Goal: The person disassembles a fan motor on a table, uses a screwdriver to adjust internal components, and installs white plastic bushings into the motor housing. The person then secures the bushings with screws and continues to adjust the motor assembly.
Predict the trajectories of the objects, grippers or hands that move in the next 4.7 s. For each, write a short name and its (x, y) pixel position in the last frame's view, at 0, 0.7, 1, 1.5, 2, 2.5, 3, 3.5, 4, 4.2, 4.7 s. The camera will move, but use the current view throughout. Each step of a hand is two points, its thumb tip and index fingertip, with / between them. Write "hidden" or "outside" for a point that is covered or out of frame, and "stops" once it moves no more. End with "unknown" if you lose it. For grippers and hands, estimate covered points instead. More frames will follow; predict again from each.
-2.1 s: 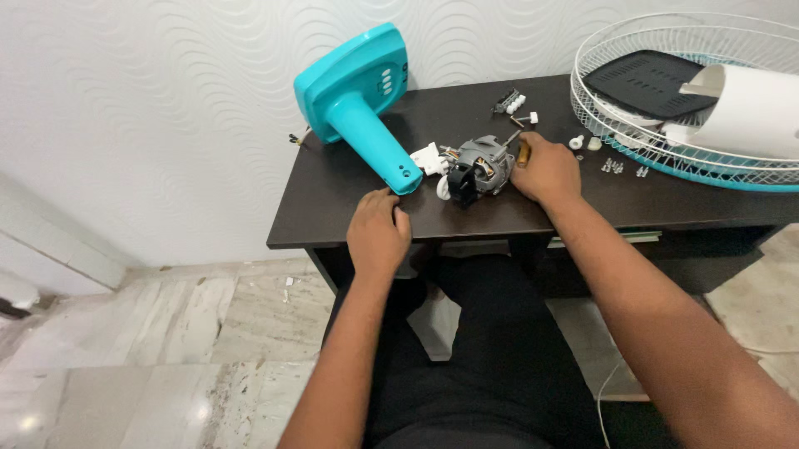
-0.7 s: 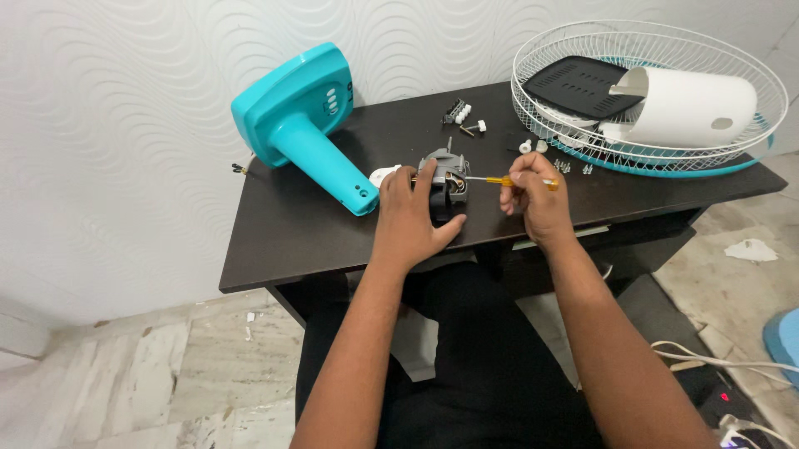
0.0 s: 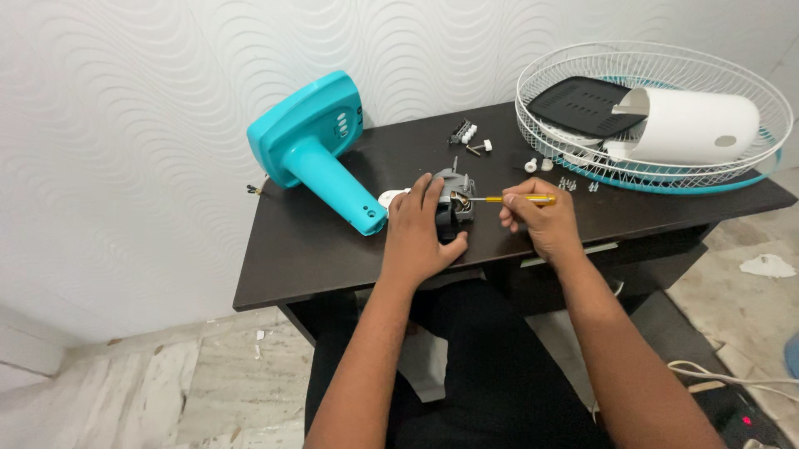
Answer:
yellow-handled screwdriver: (509, 200) (496, 197) stops
right hand: (508, 195)/(506, 197) (498, 192)/(505, 198) (503, 200)/(510, 197) (501, 184)/(501, 207) (496, 199)/(504, 207) (490, 210)/(502, 203) (493, 200)/(491, 206) (501, 207)/(502, 199) (500, 195)/(495, 211) (492, 208)/(498, 207) (500, 203)/(498, 208)

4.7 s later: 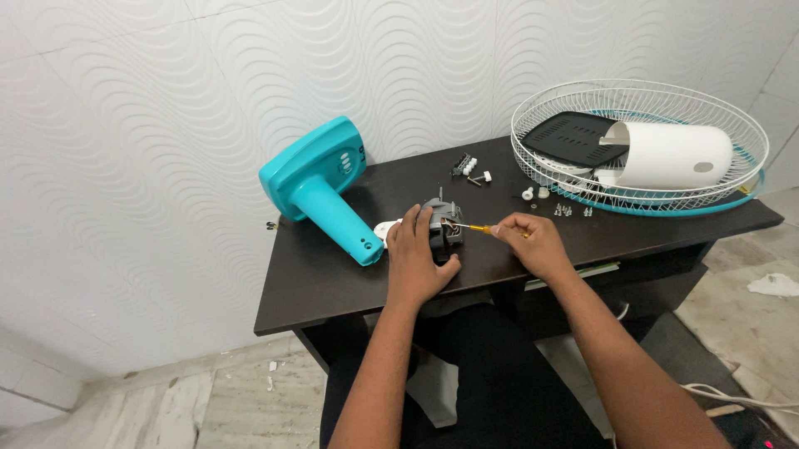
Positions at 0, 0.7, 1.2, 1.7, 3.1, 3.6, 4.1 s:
right hand: (495, 230)/(494, 235) (495, 227)/(496, 227) (499, 224)/(494, 226) (496, 228)/(492, 225) (497, 229)/(502, 220) (490, 225)/(492, 251) (506, 216)/(495, 220)

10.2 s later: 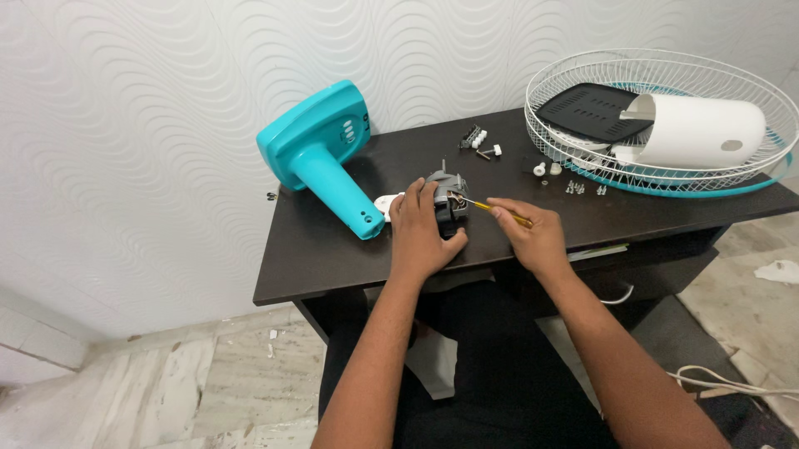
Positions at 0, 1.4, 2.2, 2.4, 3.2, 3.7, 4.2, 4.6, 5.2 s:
yellow-handled screwdriver: (498, 212) (499, 215) (499, 218) (500, 218) (511, 204) (494, 211) (485, 205) stops
left hand: (461, 233)/(432, 183) (460, 234)/(431, 183) (460, 235)/(432, 185) (460, 233)/(432, 183) (461, 232)/(434, 181) (462, 232)/(435, 181) (451, 234)/(437, 179) (432, 226)/(415, 183) (418, 211)/(396, 183)
right hand: (496, 213)/(492, 203) (497, 219)/(492, 207) (495, 221)/(490, 209) (494, 217)/(489, 206) (512, 200)/(508, 194) (483, 220)/(486, 199) (485, 229)/(492, 199) (486, 222)/(492, 204) (489, 215)/(490, 209)

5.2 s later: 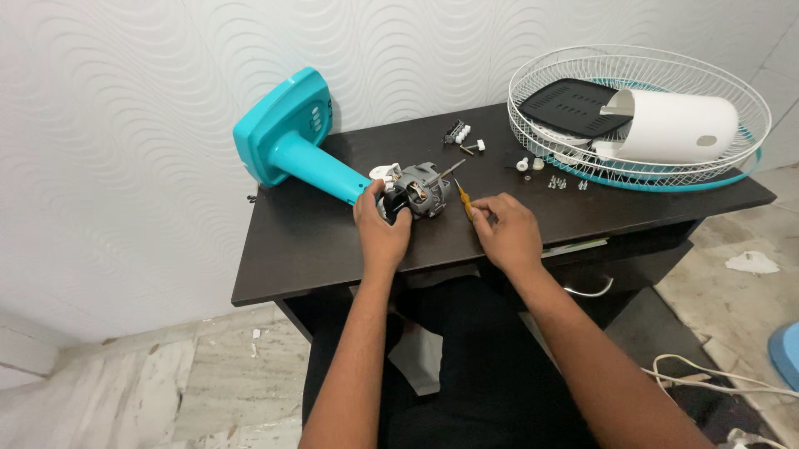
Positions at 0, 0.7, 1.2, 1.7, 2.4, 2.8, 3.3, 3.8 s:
white plastic pin with black plate: (522, 165) (522, 165) (522, 158) (466, 197) (406, 312) (413, 310) stops
left hand: (403, 209)/(381, 181) (386, 200)/(379, 191) (380, 203)/(371, 191) (433, 269)/(432, 257) (415, 321)/(425, 319) (423, 319)/(429, 322) stops
right hand: (474, 211)/(475, 206) (500, 190)/(502, 183) (515, 174)/(516, 168) (467, 246)/(464, 233) (486, 219)/(490, 217) (485, 171)/(513, 173) (477, 165)/(512, 163) (477, 169)/(515, 165)

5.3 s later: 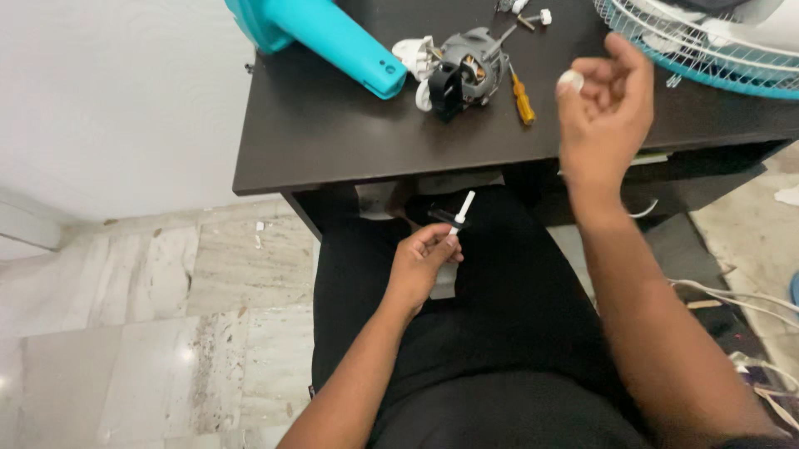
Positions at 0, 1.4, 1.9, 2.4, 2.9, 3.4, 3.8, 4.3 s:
white plastic pin with black plate: (458, 221) (465, 238) (463, 236) (466, 239) (467, 238) (465, 241) (456, 238) (458, 236)
small off-white plastic gear: (571, 82) (483, 234) (492, 230) (496, 223) (494, 219) (495, 229) (485, 228) (488, 227)
left hand: (454, 234)/(461, 229) (452, 236)/(466, 257) (453, 237)/(465, 254) (455, 237)/(467, 257) (458, 241)/(467, 250) (442, 237)/(447, 225) (432, 237)/(445, 232) (429, 233)/(439, 236)
right hand: (567, 79)/(603, 47) (486, 240)/(487, 198) (487, 240)/(496, 196) (489, 237)/(494, 209) (493, 228)/(494, 211) (483, 236)/(480, 220) (483, 238)/(476, 217) (484, 238)/(485, 212)

